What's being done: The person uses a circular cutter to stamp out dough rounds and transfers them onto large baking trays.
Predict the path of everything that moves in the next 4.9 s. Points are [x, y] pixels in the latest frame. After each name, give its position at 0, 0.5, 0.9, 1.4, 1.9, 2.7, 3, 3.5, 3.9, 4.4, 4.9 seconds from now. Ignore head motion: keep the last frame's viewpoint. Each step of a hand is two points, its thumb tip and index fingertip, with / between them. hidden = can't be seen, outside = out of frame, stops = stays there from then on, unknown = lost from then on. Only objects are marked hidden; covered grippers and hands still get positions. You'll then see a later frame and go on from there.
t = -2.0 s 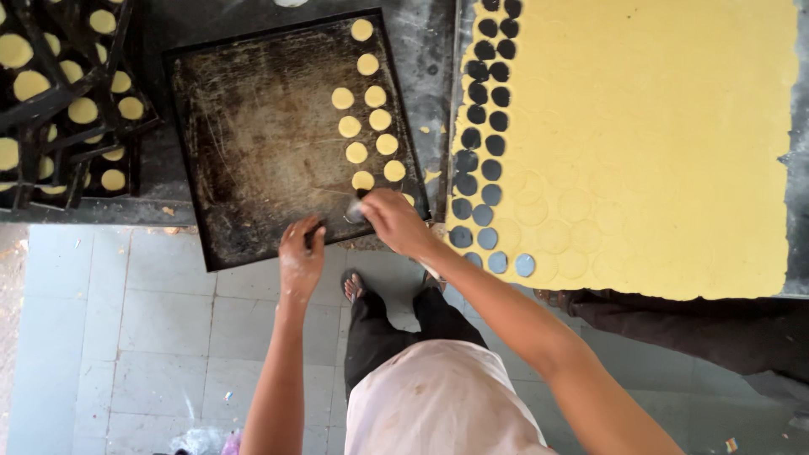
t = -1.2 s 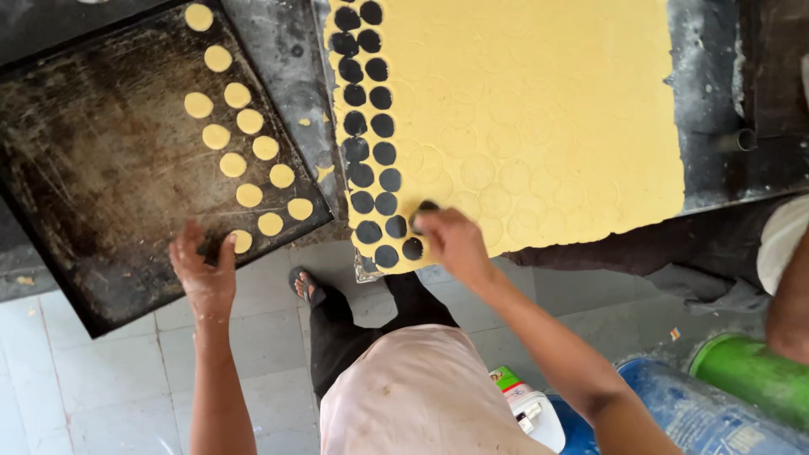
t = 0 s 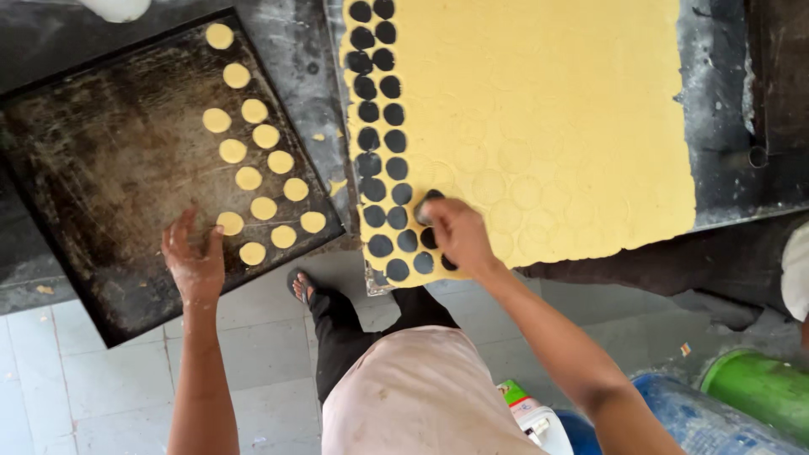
metal circular cutter: [429, 207] [251, 154] [454, 185] [360, 173] [329, 132] [265, 127] [235, 91] [443, 131] [333, 123] [343, 96] [436, 96]
yellow dough round: hidden [253, 177] [230, 184] [223, 167] stops
yellow dough round: hidden hidden hidden hidden [215, 153] [209, 133] stops
yellow dough round: hidden hidden hidden hidden hidden hidden [220, 122] [198, 116] [185, 93] stops
yellow dough round: hidden hidden hidden hidden hidden hidden hidden hidden hidden [227, 81] [208, 55]
left hand: [222, 230]/[194, 212] [234, 199]/[219, 182] [234, 184]/[216, 168] [206, 208]/[184, 199] [229, 161]/[214, 147] [185, 165]/[169, 154] [216, 133]/[199, 112] [205, 137]/[170, 110] [182, 145]/[164, 132] [242, 102]/[226, 87] [207, 106]/[163, 71]
right hand: [432, 214]/[428, 210] [257, 148]/[264, 158] [451, 206]/[448, 197] [356, 142]/[365, 165] [337, 139]/[339, 143] [271, 102]/[295, 125] [247, 80]/[262, 98] [448, 153]/[440, 140] [328, 84]/[354, 115] [349, 100]/[356, 108] [443, 102]/[437, 101]

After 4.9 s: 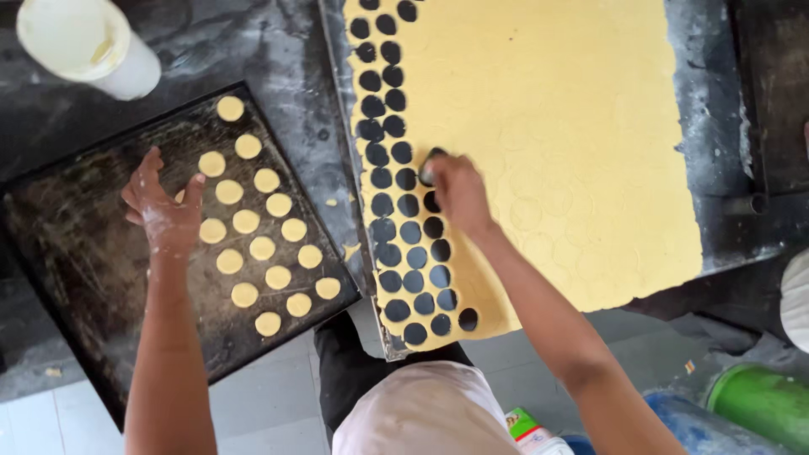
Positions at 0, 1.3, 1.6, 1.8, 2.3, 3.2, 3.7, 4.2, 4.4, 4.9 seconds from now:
metal circular cutter: [432, 166] [438, 146] [376, 139] [206, 142] [386, 133] [185, 125] [343, 138] [289, 153] [345, 171] [444, 146]
yellow dough round: hidden hidden [349, 154] [286, 151] [159, 144] [154, 160] stops
yellow dough round: hidden hidden hidden hidden hidden hidden [177, 102] [176, 94] [164, 102] [133, 136]
left hand: [203, 184]/[156, 155] [227, 172]/[175, 138] [224, 169]/[161, 131] [225, 190]/[137, 157] [205, 168]/[161, 151] [200, 147]/[177, 134] [231, 104]/[198, 86] [225, 97]/[189, 67] [215, 113]/[174, 81] [265, 249]/[247, 221]
right hand: [439, 171]/[434, 170] [445, 160]/[437, 154] [384, 118]/[382, 136] [220, 128]/[232, 139] [393, 136]/[394, 133] [197, 109]/[200, 106] [349, 133]/[352, 144] [299, 151]/[299, 157] [356, 170]/[359, 175] [451, 164]/[448, 152]

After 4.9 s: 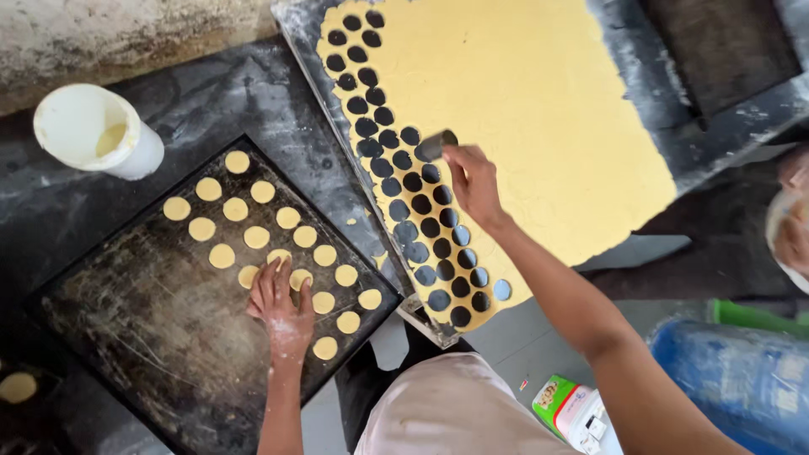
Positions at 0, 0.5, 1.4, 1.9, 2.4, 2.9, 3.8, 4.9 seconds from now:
metal circular cutter: [437, 145] [386, 116] [426, 157] [377, 103] [279, 293] [414, 51] [273, 235] [227, 251]
yellow dough round: hidden hidden [299, 373] [293, 357] stops
yellow dough round: hidden hidden hidden hidden [289, 338] [267, 366] [276, 331] [264, 342]
yellow dough round: hidden hidden hidden hidden hidden hidden [250, 316] [234, 304]
left hand: [307, 285]/[286, 262] [294, 369]/[258, 369] [304, 366]/[289, 363] [285, 397]/[262, 398] [293, 350]/[267, 345] [275, 363]/[255, 359] [262, 323]/[233, 319] [285, 338]/[235, 328]
right hand: [447, 159]/[442, 149] [389, 107]/[386, 109] [430, 160]/[428, 158] [373, 92]/[380, 100] [286, 285]/[292, 286] [425, 73]/[415, 66] [282, 229]/[294, 236] [226, 238]/[237, 242]

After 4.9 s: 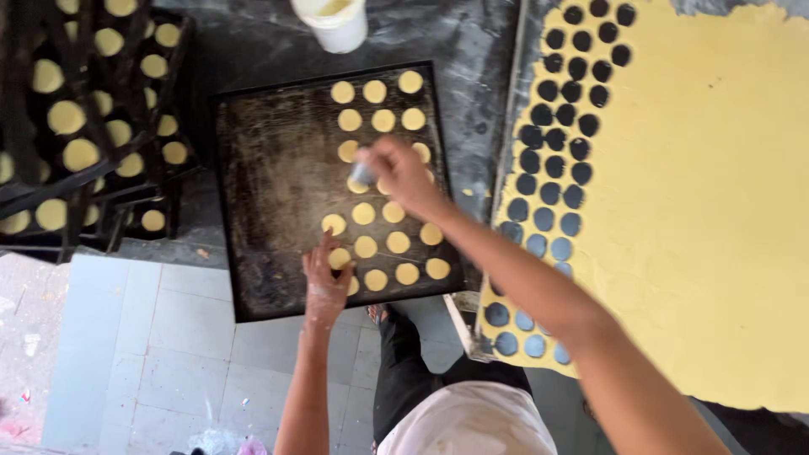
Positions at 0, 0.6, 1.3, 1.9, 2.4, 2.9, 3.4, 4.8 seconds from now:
metal circular cutter: [362, 171] [648, 88] [416, 116] [645, 90] [649, 13] [320, 104] [602, 252] [413, 217]
yellow dough round: [339, 258] [358, 236] stops
yellow dough round: hidden [332, 191] [347, 173] stops
yellow dough round: hidden hidden hidden [328, 158] [341, 140] stops
yellow dough round: hidden hidden hidden hidden hidden hidden [336, 121] [342, 104]
left hand: [353, 264]/[327, 230] [314, 205]/[304, 198] [299, 195]/[290, 185] [310, 172]/[300, 162] [288, 197]/[265, 182] [303, 154]/[289, 136] [322, 109]/[321, 97] [341, 251]/[328, 236]
right hand: [367, 160]/[373, 169] [647, 106]/[644, 99] [417, 90]/[426, 114] [635, 97]/[636, 95] [668, 3]/[659, 13] [325, 88]/[336, 98] [598, 262]/[602, 258] [422, 231]/[425, 236]

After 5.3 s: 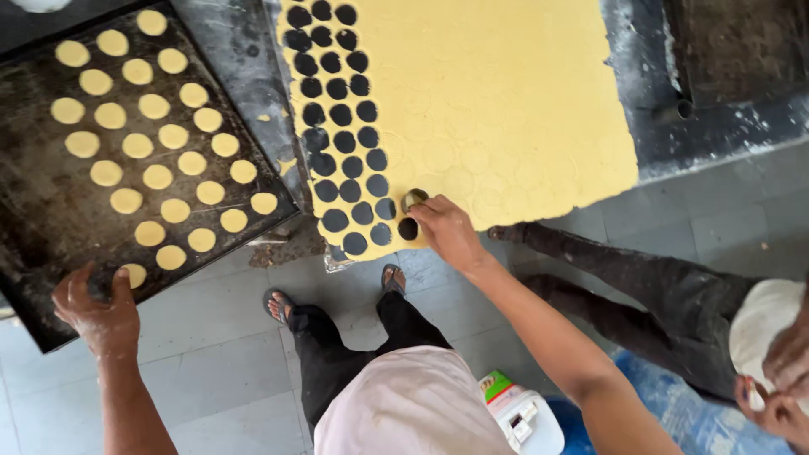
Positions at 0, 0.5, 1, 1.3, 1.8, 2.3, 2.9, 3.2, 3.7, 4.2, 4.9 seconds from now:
metal circular cutter: [415, 202] [134, 235] [347, 195] [406, 189] [103, 194] [345, 167] [353, 151] [91, 189] [380, 151] [360, 134] [297, 136]
yellow dough round: hidden hidden hidden hidden hidden hidden [336, 159] [235, 173] [65, 195] [46, 180] [46, 180]
yellow dough round: hidden hidden hidden hidden hidden hidden hidden hidden hidden [326, 129] [39, 154]
left hand: [124, 280]/[98, 276] [123, 271]/[107, 262] [129, 254]/[109, 252] [129, 271]/[81, 252] [175, 282]/[97, 251] [112, 237]/[94, 231] [95, 261]/[61, 257] [104, 228]/[88, 220] [101, 214]/[85, 212] [77, 223]/[43, 218] [99, 181]/[80, 172]
right hand: [423, 220]/[414, 211] [149, 217]/[158, 221] [355, 206]/[357, 200] [410, 202]/[402, 191] [110, 181]/[133, 197] [352, 177]/[352, 175] [349, 128]/[354, 148] [91, 174]/[126, 184] [379, 164]/[382, 159] [355, 104]/[369, 130] [304, 146]/[307, 146]

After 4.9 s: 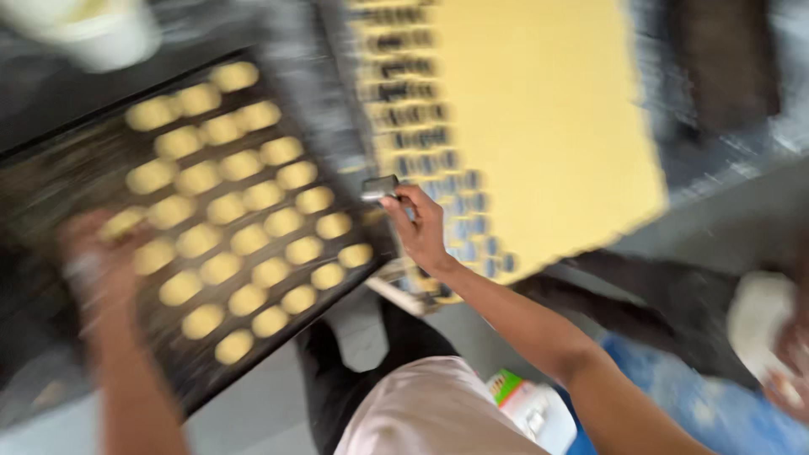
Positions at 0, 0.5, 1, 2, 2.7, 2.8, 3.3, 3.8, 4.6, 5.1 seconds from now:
metal circular cutter: [379, 188] [452, 161] [106, 175] [417, 134] [266, 139] [364, 156] [449, 104] [101, 139] [492, 82] [380, 103]
yellow dough round: hidden hidden [83, 184] [83, 184] [83, 184] [83, 184] [83, 184] [83, 184] [99, 180] [72, 180]
yellow dough round: hidden hidden hidden [422, 143] [105, 145] [99, 142] [101, 128] stops
left hand: [127, 227]/[106, 220] [68, 256]/[20, 247] [115, 216]/[83, 202] [55, 278]/[25, 270] [135, 165]/[108, 134] [128, 161]/[103, 135] [119, 219]/[61, 203] [104, 203]/[47, 186] [113, 190]/[49, 164] [176, 365]/[128, 362]
right hand: [387, 198]/[388, 197] [458, 154]/[454, 156] [100, 149]/[124, 163] [416, 115]/[413, 128] [280, 143]/[290, 150] [366, 165]/[372, 164] [453, 115]/[445, 110] [113, 122]/[142, 135] [493, 102]/[492, 95] [375, 78]/[381, 98]

